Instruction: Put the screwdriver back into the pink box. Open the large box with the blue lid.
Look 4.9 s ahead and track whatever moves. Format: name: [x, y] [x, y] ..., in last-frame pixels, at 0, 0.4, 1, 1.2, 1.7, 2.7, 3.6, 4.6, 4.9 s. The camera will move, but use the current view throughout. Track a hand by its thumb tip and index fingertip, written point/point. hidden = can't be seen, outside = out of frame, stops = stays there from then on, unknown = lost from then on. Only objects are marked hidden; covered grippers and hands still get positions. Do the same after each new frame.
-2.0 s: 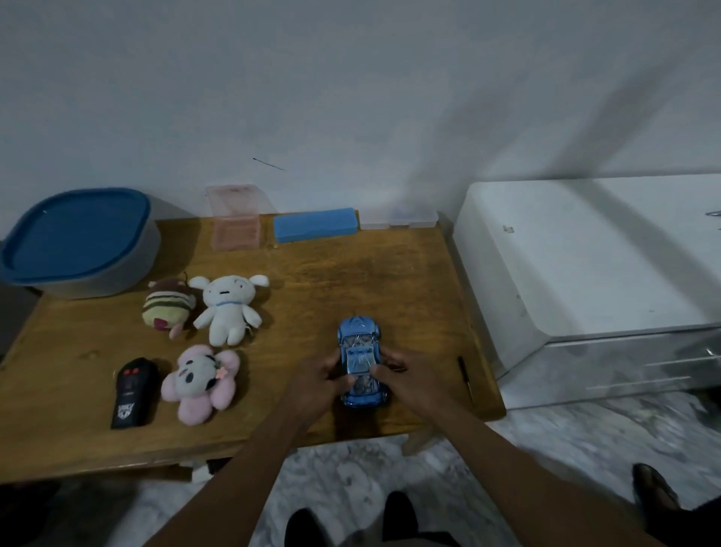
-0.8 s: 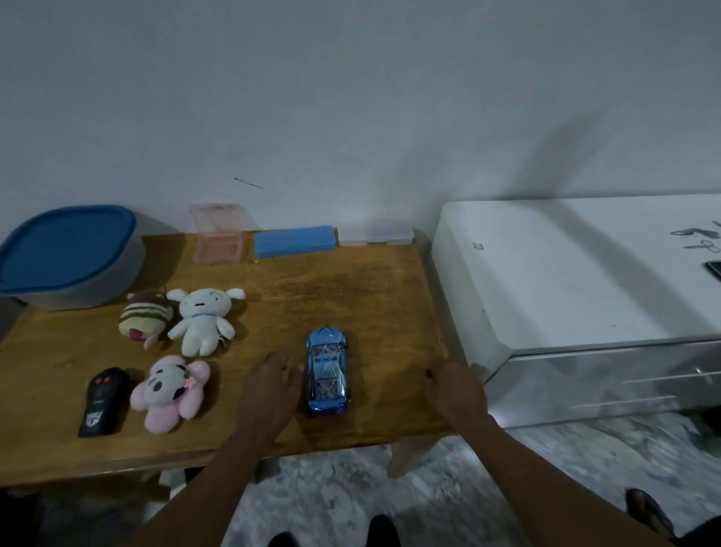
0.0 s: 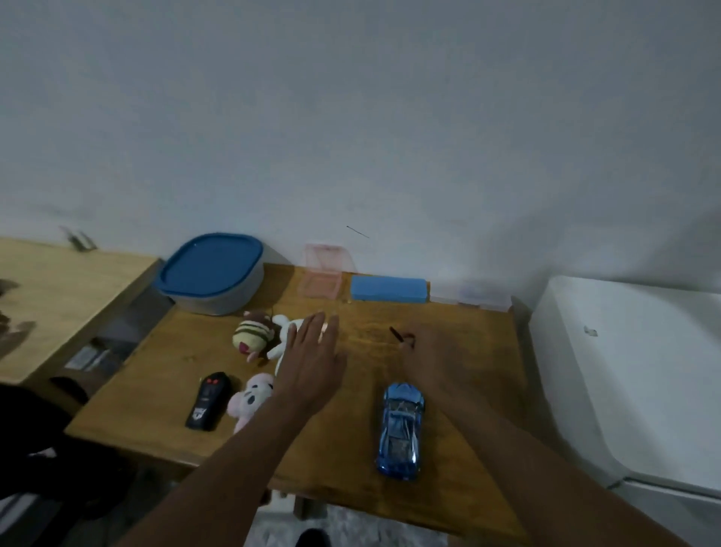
small black screwdriver: [400, 337] [325, 277] [310, 274] [309, 281] [316, 281] hidden hidden hidden hidden
left hand: [343, 350]/[333, 320] [293, 285]/[287, 262] [291, 275]/[293, 260] [290, 261]/[295, 266] [299, 257]/[299, 248] [299, 278]/[304, 268] [255, 279]/[260, 275] [174, 274]/[166, 268] [177, 275]/[160, 265]
right hand: [407, 341]/[397, 341] [337, 282]/[329, 278] [309, 275]/[312, 274] [309, 279]/[310, 280] [332, 264]/[340, 255] [325, 279]/[318, 283] [289, 283]/[301, 274] [221, 272]/[233, 278] [221, 278]/[239, 276]

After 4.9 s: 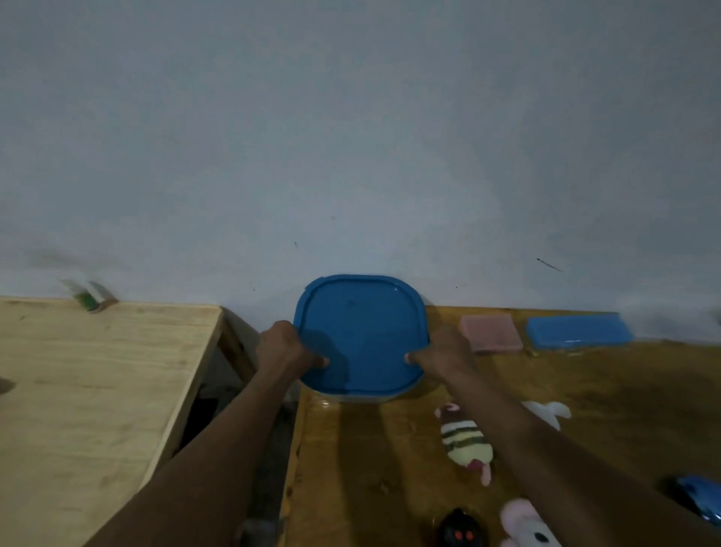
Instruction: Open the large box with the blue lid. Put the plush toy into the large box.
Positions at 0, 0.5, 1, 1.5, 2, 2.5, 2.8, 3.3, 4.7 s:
large blue lid: [362, 335] [360, 335] [362, 331] [369, 357] [331, 519] [347, 536] [361, 522] [351, 509] [351, 509]
striped bee plush: [465, 441] [465, 441] [465, 441] [465, 441] [465, 441] [465, 441] [465, 441] [465, 441] [407, 327]
white dog plush: [545, 415] [545, 415] [545, 415] [545, 415] [545, 415] [545, 415] [545, 415] [545, 415] [483, 348]
left hand: [330, 361]/[301, 349] [331, 363]/[295, 346] [326, 362]/[290, 317] [330, 404]/[295, 334] outside/[232, 508] outside/[253, 534] outside/[269, 513] [369, 530]/[352, 467] [423, 346]/[414, 296]
right hand: [401, 358]/[418, 349] [411, 362]/[422, 348] [411, 354]/[426, 316] [432, 387]/[437, 343] outside/[414, 516] outside outside/[441, 539] [488, 505]/[489, 484] [471, 336]/[486, 298]

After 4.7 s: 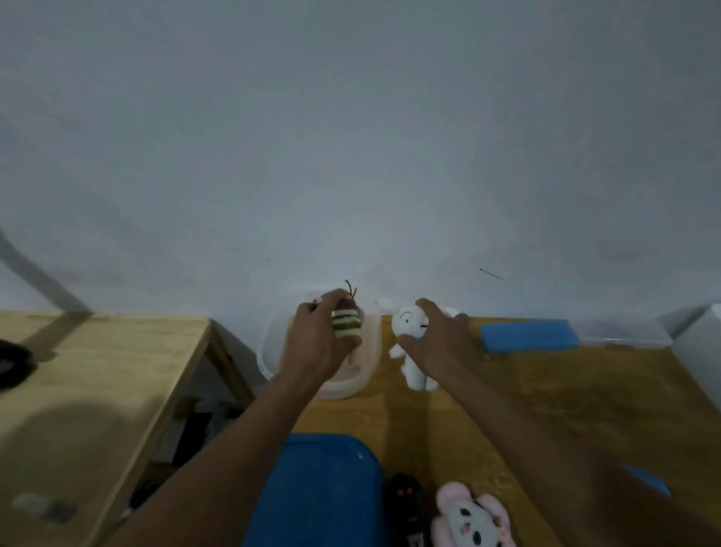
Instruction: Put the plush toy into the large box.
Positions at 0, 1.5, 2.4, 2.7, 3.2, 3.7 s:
striped bee plush: [345, 323] [313, 325] [307, 325] stops
white dog plush: [415, 342] [339, 331] [345, 327] stops
pink koala plush: [471, 520] [471, 520] [471, 520] [456, 525] [487, 521] [454, 461]
black remote control: [407, 513] [407, 513] [407, 513] [410, 507] [416, 496] [382, 447]
left hand: [356, 338]/[349, 296] [316, 330]/[314, 303] [389, 418]/[385, 382] [437, 524]/[419, 476] [437, 544]/[433, 493] [393, 489]/[396, 432]
right hand: [401, 331]/[418, 299] [337, 325]/[352, 301] [426, 423]/[434, 397] [455, 529]/[460, 481] outside/[499, 504] [457, 490]/[469, 436]

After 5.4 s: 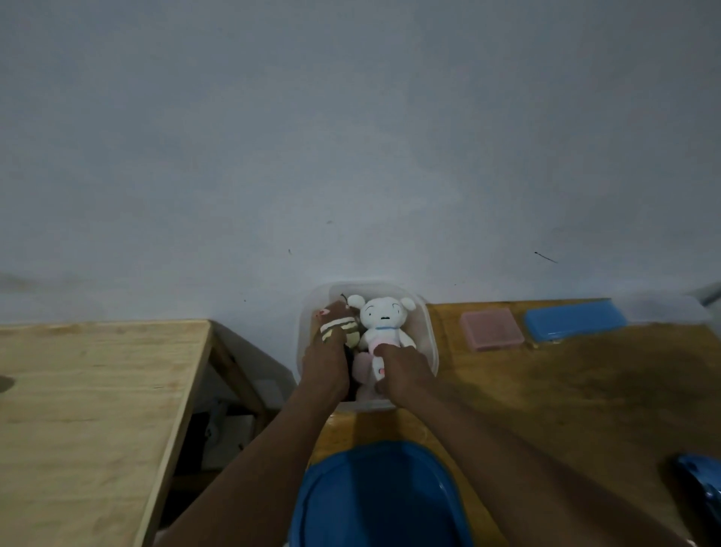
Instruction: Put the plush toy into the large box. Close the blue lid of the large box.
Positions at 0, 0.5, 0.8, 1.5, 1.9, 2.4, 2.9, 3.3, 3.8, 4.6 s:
large blue lid: [381, 504] [381, 504] [381, 504] [381, 535] [376, 546] [378, 465] [367, 364] [366, 349] stops
right hand: [382, 374]/[378, 357] [378, 368]/[373, 350] [383, 360]/[378, 343] [447, 535]/[460, 513] outside [485, 519]/[486, 491] [447, 383]/[445, 393] [437, 354]/[436, 365] [429, 343]/[433, 353] [412, 355]/[408, 293]

